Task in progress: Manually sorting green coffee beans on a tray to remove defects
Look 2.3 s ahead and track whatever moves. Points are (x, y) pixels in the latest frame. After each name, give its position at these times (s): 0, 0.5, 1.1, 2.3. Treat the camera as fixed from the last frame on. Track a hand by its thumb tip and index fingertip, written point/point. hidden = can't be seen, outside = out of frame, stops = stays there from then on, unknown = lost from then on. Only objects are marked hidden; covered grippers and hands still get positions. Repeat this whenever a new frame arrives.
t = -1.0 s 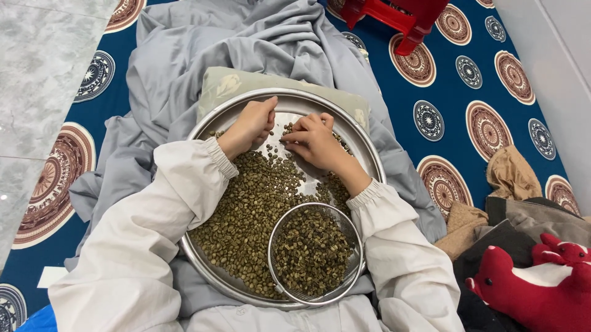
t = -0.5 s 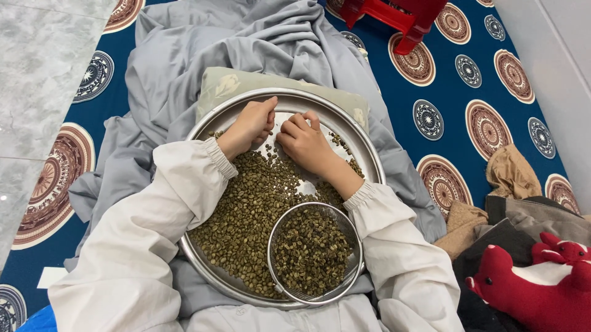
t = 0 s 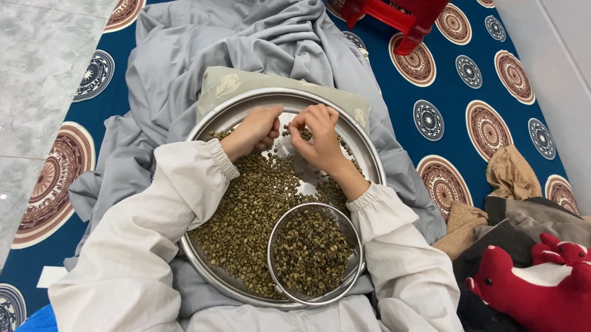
green coffee bean: hidden hidden (293, 128) (281, 121)
right hand: (290, 124)/(291, 130) (299, 129)/(290, 128) (296, 132)/(295, 125) (286, 124)/(281, 119)

